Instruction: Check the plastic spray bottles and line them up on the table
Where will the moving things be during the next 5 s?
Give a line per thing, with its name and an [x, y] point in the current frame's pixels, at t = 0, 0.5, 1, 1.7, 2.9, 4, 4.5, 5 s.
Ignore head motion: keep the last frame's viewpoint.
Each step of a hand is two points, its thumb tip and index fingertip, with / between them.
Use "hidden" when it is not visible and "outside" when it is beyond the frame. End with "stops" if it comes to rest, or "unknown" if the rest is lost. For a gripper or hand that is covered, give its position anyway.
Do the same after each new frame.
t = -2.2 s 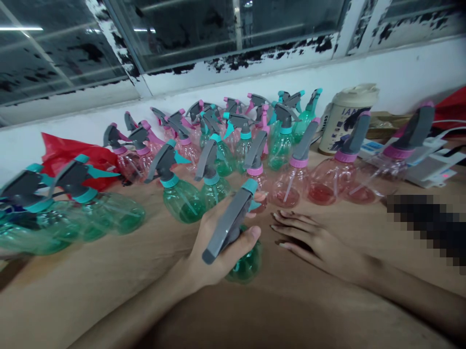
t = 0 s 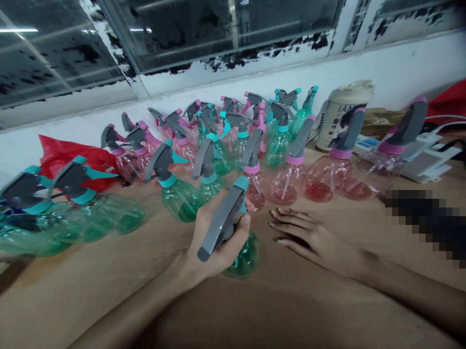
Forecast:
green spray bottle with grey head: [236, 243] [235, 243] [235, 243] [232, 247] [143, 216] [142, 199] stops
green spray bottle with grey head: [176, 192] [176, 192] [176, 192] [176, 192] [172, 204] [167, 246] [237, 292] [277, 278]
right hand: [284, 244]/[270, 229] [284, 244]/[270, 228] [283, 243]/[270, 228] [283, 243]/[270, 227] [167, 207]/[177, 176] [152, 261]/[185, 230] [219, 323]/[243, 260] [253, 314]/[266, 245]

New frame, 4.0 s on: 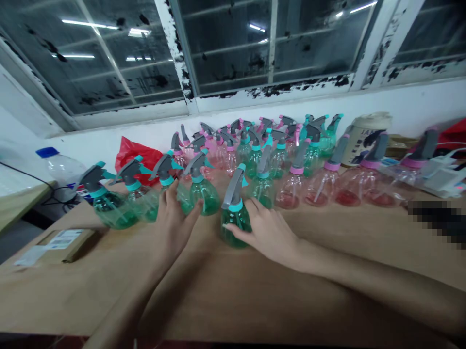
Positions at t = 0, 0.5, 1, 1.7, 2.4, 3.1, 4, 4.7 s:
green spray bottle with grey head: [235, 217] [307, 244] [339, 235] [316, 217] [315, 216] [313, 216] [315, 213] [315, 213]
left hand: [201, 200]/[182, 180] [298, 251]/[294, 212] [349, 211]/[344, 203] [319, 199]/[325, 182] [315, 204]/[324, 189] [317, 204]/[320, 198] [316, 204]/[326, 187] [316, 201]/[326, 184]
right hand: [229, 224]/[244, 209] [297, 259]/[299, 231] [319, 258]/[316, 222] [340, 221]/[332, 220] [327, 228]/[321, 222] [333, 236]/[324, 233] [329, 233]/[321, 230] [328, 234]/[317, 229]

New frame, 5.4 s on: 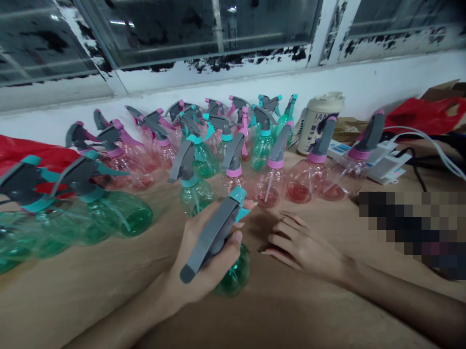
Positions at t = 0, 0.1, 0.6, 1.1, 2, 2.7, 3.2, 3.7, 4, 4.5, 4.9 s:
left hand: [238, 235]/[255, 204] [239, 235]/[255, 205] [237, 232]/[253, 205] [234, 235]/[244, 231] unknown
right hand: [268, 252]/[274, 249] [268, 252]/[274, 249] [266, 259]/[270, 246] [266, 261]/[268, 244] [282, 237]/[274, 243] [275, 247]/[273, 244] [276, 246]/[269, 241] [276, 249]/[269, 238] [276, 244]/[282, 245] [275, 246]/[282, 245] [276, 244]/[274, 238]

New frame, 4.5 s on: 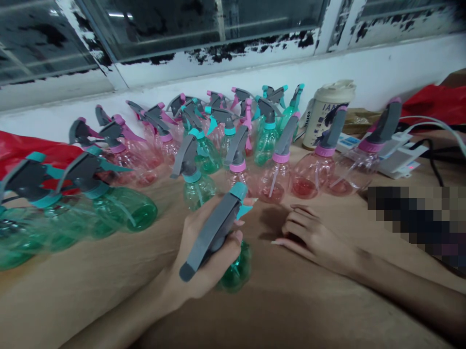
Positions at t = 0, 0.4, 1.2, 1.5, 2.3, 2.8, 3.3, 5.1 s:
green spray bottle with grey head: [229, 254] [229, 253] [227, 255] [227, 256] [229, 255] [229, 256] [230, 260] [142, 224]
left hand: [236, 230]/[250, 212] [237, 229]/[255, 207] [236, 232]/[247, 226] [231, 236]/[247, 224] [236, 237]/[256, 204] [235, 232]/[247, 221] [249, 227]/[248, 194] [152, 215]/[148, 213]
right hand: [280, 241]/[286, 241] [280, 240]/[278, 234] [281, 238]/[281, 231] [280, 238]/[280, 231] [281, 244]/[274, 233] [279, 252]/[269, 233] [282, 246]/[285, 238] [278, 258]/[287, 248]

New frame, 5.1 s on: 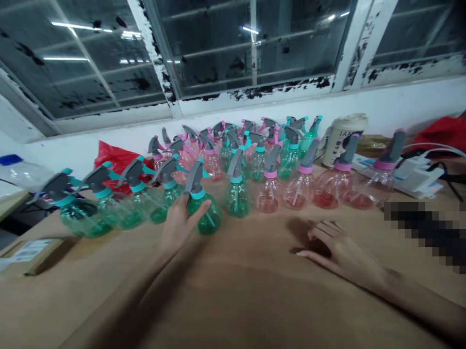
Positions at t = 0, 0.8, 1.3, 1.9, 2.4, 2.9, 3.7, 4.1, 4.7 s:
green spray bottle with grey head: [202, 206] [206, 189] [206, 189] [208, 192] [207, 191] [208, 187] stops
green spray bottle with grey head: [237, 191] [237, 191] [237, 191] [237, 191] [237, 191] [237, 191] [259, 216] [274, 233] [295, 247]
left hand: [208, 201]/[202, 201] [199, 206]/[178, 182] [231, 200]/[223, 182] [216, 199]/[209, 194] [210, 193]/[198, 187] [203, 196]/[196, 188] unknown
right hand: [303, 252]/[311, 246] [309, 232]/[309, 236] [315, 240]/[312, 237] [341, 286]/[329, 275] [303, 270]/[293, 267] [309, 263]/[298, 258] [331, 249]/[325, 241] [308, 271]/[296, 220] [302, 290]/[281, 225]

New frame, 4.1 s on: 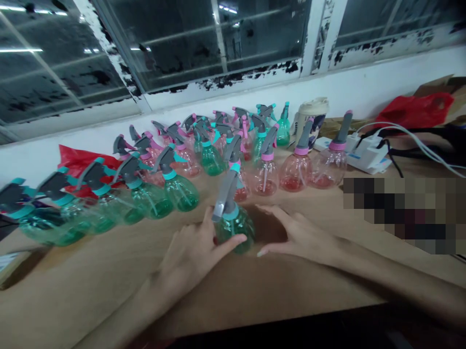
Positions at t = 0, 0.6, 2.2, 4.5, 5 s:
green spray bottle with grey head: [234, 223] [247, 233] [240, 214] [237, 212] [240, 209]
left hand: [241, 235]/[220, 221] [262, 228]/[254, 188] [243, 206]/[257, 183] [245, 199]/[253, 195] [248, 201]/[258, 184]
right hand: [263, 253]/[258, 208] [255, 270]/[241, 215] [290, 208]/[289, 211] [276, 210]/[273, 213] [278, 209]/[274, 212]

